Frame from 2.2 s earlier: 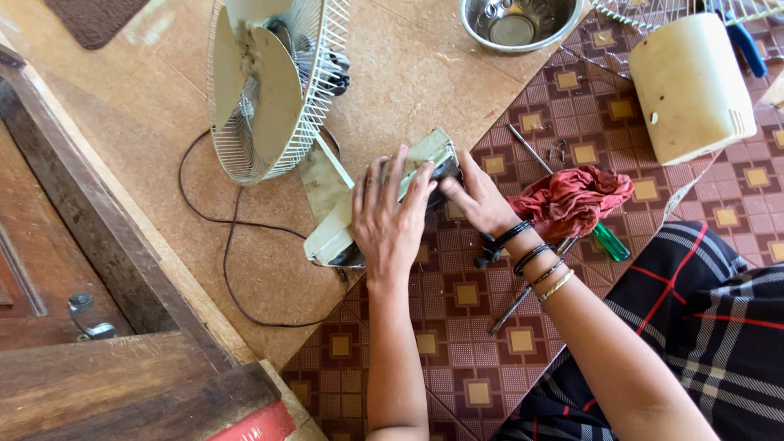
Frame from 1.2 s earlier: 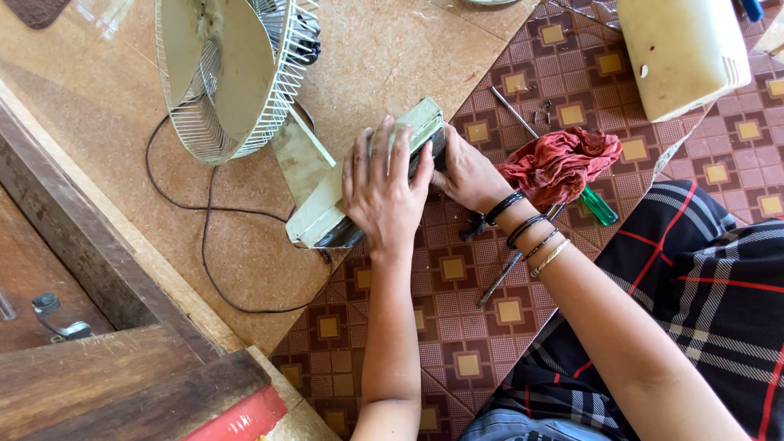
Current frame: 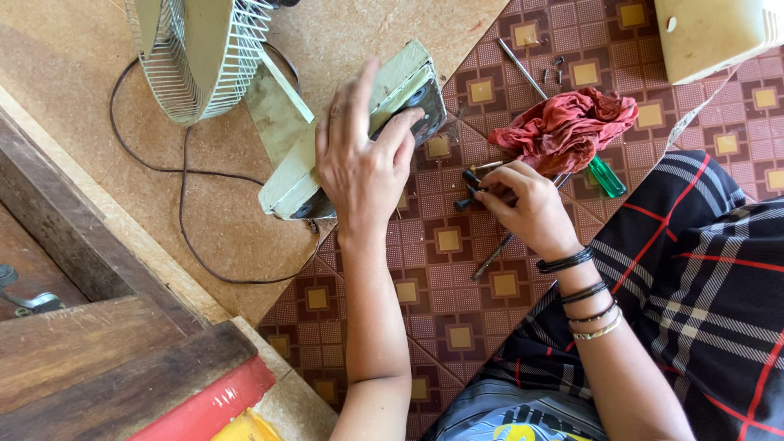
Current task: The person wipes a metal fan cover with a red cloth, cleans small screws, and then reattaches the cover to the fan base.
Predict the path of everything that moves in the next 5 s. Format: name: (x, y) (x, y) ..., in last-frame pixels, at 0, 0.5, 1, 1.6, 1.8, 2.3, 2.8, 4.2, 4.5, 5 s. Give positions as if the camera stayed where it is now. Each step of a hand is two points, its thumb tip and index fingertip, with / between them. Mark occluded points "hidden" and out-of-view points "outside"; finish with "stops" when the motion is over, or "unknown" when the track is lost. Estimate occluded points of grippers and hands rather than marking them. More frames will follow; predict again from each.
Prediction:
black rubber foot with screw: (473, 180) (487, 168) (441, 120) (417, 100) stops
left hand: (405, 122)/(410, 119) (407, 115)/(403, 116) (407, 114)/(401, 116) (405, 115)/(399, 110) (407, 116)/(397, 112) (407, 111)/(392, 100) stops
right hand: (480, 193)/(486, 181) (494, 175)/(495, 162) (441, 137)/(451, 113) (416, 112)/(426, 92) (421, 112)/(420, 94) (424, 105)/(430, 41) (420, 108)/(428, 53) (414, 116)/(425, 98) (415, 118)/(417, 101) (417, 119)/(424, 97)

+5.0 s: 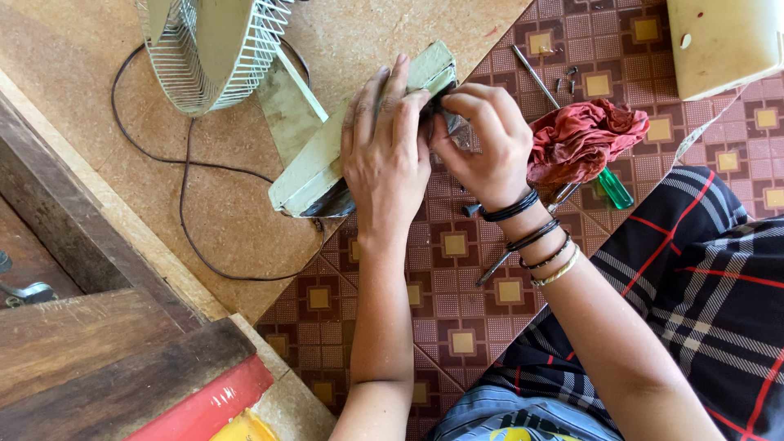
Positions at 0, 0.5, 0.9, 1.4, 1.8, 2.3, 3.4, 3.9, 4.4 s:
black rubber foot with screw: (435, 102) (437, 100) (443, 91) (445, 87) (446, 87) (449, 85) (445, 90) (448, 85) (448, 85)
left hand: (415, 118)/(417, 93) (411, 119)/(417, 96) (420, 117)/(431, 94) (404, 115)/(435, 90) (410, 118)/(439, 88) (414, 121)/(433, 86) (419, 118)/(434, 94) (413, 115)/(438, 83) (400, 118)/(443, 84)
right hand: (440, 117)/(450, 96) (437, 116)/(448, 96) (447, 98)/(453, 103) (446, 107)/(454, 93) (447, 105)/(451, 100) (448, 98)/(455, 106) (447, 102)/(450, 99) (461, 114)/(463, 104) (501, 181)/(508, 171)

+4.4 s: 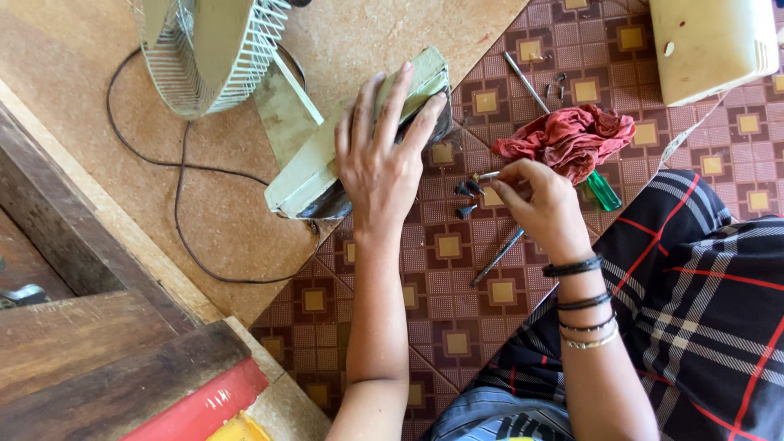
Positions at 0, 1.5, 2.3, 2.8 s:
pale green table fan: (284, 104) (288, 97) (297, 86) (299, 77)
brown-handled screwdriver: (514, 239) (535, 215) (537, 189) (546, 182)
left hand: (396, 124)/(437, 91) (420, 115)/(435, 94) (415, 102)/(436, 78) (422, 101)/(431, 81)
right hand: (496, 184)/(502, 174) (546, 214)/(520, 177) (536, 218)/(546, 182) (543, 213)/(549, 178)

